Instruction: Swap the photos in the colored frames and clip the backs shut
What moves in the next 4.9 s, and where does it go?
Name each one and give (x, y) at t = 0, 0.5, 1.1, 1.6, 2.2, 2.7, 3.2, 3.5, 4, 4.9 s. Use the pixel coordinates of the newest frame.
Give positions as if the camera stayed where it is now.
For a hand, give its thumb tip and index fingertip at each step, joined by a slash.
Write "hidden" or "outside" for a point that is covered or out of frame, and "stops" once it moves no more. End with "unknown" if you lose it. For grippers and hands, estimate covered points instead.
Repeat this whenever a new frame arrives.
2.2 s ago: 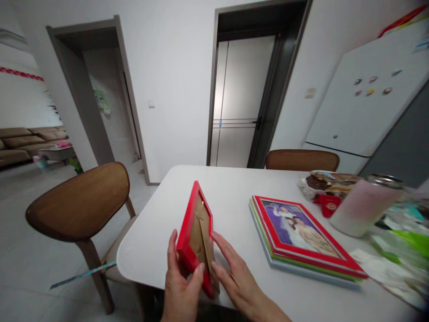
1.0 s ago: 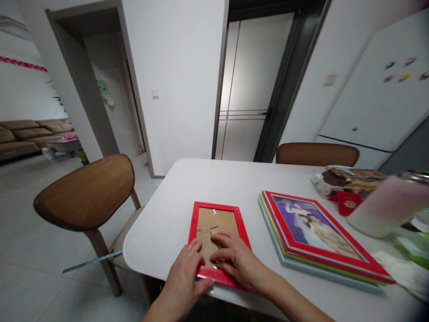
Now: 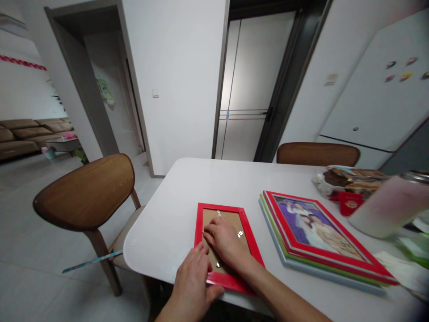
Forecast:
brown backing board with clips: (229, 238) (223, 241) (224, 239) (184, 232) (175, 235) (163, 235) stops
photo of couple in red dress and dark suit: hidden hidden hidden (227, 237) (227, 237) (224, 225) (195, 234) (195, 235) (204, 213) (230, 235)
left hand: (216, 290)/(215, 273) (220, 288)/(217, 269) (219, 278)/(215, 253) (170, 231)/(165, 219) (162, 234)/(160, 219) (234, 254)/(241, 230) (172, 249)/(171, 234) (175, 252)/(177, 238) (198, 241)/(203, 220) (214, 264)/(217, 242)
right hand: (208, 231)/(206, 234) (219, 217)/(215, 215) (236, 247)/(231, 232) (243, 236)/(241, 224) (253, 237)/(253, 219) (250, 231)/(254, 213) (254, 239)/(250, 227) (239, 236)/(237, 222) (209, 215)/(205, 209) (246, 228)/(235, 218)

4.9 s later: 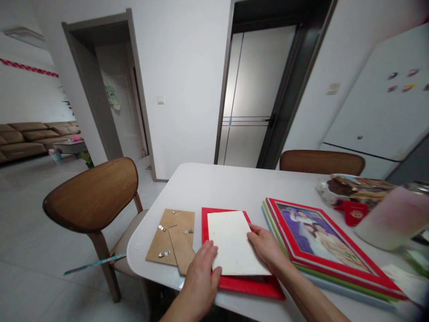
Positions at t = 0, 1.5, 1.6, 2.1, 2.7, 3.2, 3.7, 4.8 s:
brown backing board with clips: (174, 238) (210, 235) (222, 240) (231, 242) (229, 244) (229, 248) (231, 249) (227, 242)
photo of couple in red dress and dark suit: (233, 241) (236, 223) (236, 223) hidden hidden hidden hidden hidden
left hand: (216, 270)/(220, 247) (207, 260)/(198, 228) (223, 272)/(211, 234) (234, 277)/(232, 263) (226, 294)/(221, 271) (225, 296)/(221, 276) (226, 296)/(221, 275) (225, 295)/(221, 262)
right hand: (249, 235)/(238, 224) (233, 251)/(225, 237) (246, 256)/(238, 243) (254, 269)/(248, 253) (247, 244)/(241, 241) (249, 251)/(241, 242) (252, 247)/(244, 246) (217, 244)/(209, 242)

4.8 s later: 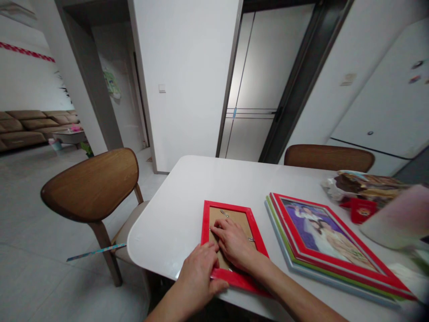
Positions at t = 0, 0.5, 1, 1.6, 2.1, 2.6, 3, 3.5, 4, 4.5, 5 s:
red picture frame: (233, 243) (233, 243) (244, 225) (365, 221) (348, 233) (238, 183) (235, 179) (235, 179) (235, 179) (230, 194) (264, 262)
brown backing board with clips: (232, 238) (231, 243) (238, 222) hidden hidden hidden hidden hidden hidden hidden (261, 260)
photo of couple in red dress and dark suit: hidden hidden hidden (365, 219) (348, 231) (238, 181) (236, 177) (236, 177) (236, 177) (230, 192) hidden
stack of colored picture frames: (325, 239) (325, 239) (325, 239) (325, 239) (327, 244) (234, 195) (230, 186) stops
left hand: (226, 288)/(223, 256) (231, 292)/(224, 258) (229, 256)/(223, 252) (347, 245)/(304, 207) (313, 255)/(297, 230) (222, 196)/(220, 188) (210, 181)/(204, 175) (264, 187)/(241, 162) (215, 174)/(234, 201) (221, 204)/(220, 204) (296, 319)/(304, 293)
right hand: (218, 237)/(210, 235) (225, 208)/(226, 211) (258, 227)/(244, 224) (364, 220)/(356, 207) (370, 243)/(345, 240) (252, 194)/(244, 190) (251, 180)/(263, 168) (266, 188)/(262, 163) (255, 179)/(247, 207) (232, 219)/(226, 210) (295, 238)/(287, 220)

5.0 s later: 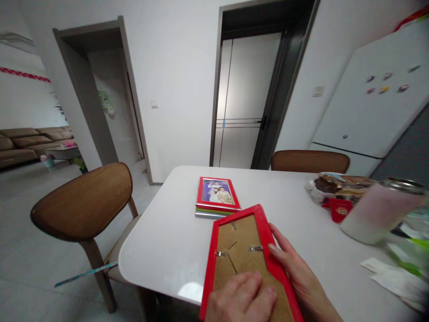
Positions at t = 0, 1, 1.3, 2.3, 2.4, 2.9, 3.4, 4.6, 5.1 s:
red picture frame: (245, 267) (225, 268) (222, 266) (226, 268) (225, 268) (222, 267) (223, 266) (237, 267) (240, 265)
brown backing board with clips: (243, 265) (221, 264) (217, 259) (218, 263) (219, 263) (215, 263) (217, 254) (159, 253) (159, 253)
photo of couple in red dress and dark suit: hidden hidden hidden hidden hidden hidden hidden (222, 243) (197, 256)
left hand: (271, 318)/(277, 291) (202, 263)/(198, 236) stops
right hand: (269, 241)/(266, 225) (245, 253)/(237, 249) (212, 252)/(208, 251) (220, 251)/(213, 242) (220, 236)/(217, 233) (219, 244)/(216, 234) (229, 261)/(222, 246) (251, 241)/(254, 222) (260, 248)/(259, 236)

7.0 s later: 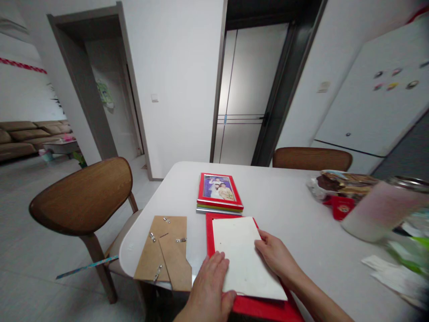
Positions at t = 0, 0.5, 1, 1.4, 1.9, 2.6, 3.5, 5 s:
brown backing board with clips: (165, 250) (165, 250) (161, 251) (226, 258) (240, 255) (243, 257) (240, 252) (231, 255)
left hand: (229, 296)/(229, 262) (227, 308)/(226, 268) (144, 282)/(153, 254) (218, 298)/(217, 260) (238, 300)/(231, 266) (247, 320)/(235, 273) (235, 319)/(230, 286) (233, 321)/(227, 286)
right hand: (257, 243)/(244, 231) (246, 240)/(247, 229) (172, 281)/(168, 253) (254, 286)/(242, 264) (261, 275)/(251, 259) (262, 256)/(253, 250) (244, 290)/(234, 287) (216, 240)/(214, 245)

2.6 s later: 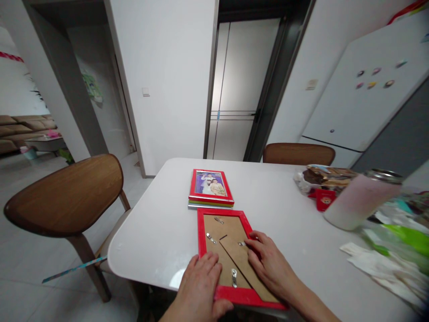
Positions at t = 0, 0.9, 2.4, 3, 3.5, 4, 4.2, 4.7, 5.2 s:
red picture frame: (229, 254) (228, 253) (225, 253) (226, 256) (226, 253) (289, 235) (297, 232) (288, 231) (291, 232)
brown backing board with clips: (229, 252) (226, 248) (222, 251) (222, 256) (226, 253) (294, 240) hidden hidden hidden
photo of couple in red dress and dark suit: hidden hidden hidden hidden hidden hidden (297, 231) (288, 230) (291, 232)
left hand: (234, 312)/(224, 266) (223, 312)/(219, 280) (222, 314)/(216, 280) (221, 314)/(217, 274) (218, 281)/(218, 279) (288, 296)/(252, 233) (281, 250)/(263, 215) (274, 246)/(274, 227) (206, 204)/(204, 201)
right hand: (250, 249)/(242, 243) (233, 282)/(223, 280) (206, 236)/(205, 241) (217, 217)/(218, 221) (246, 213)/(244, 210) (273, 234)/(259, 221) (307, 222)/(308, 213) (305, 222)/(301, 215) (217, 203)/(216, 191)

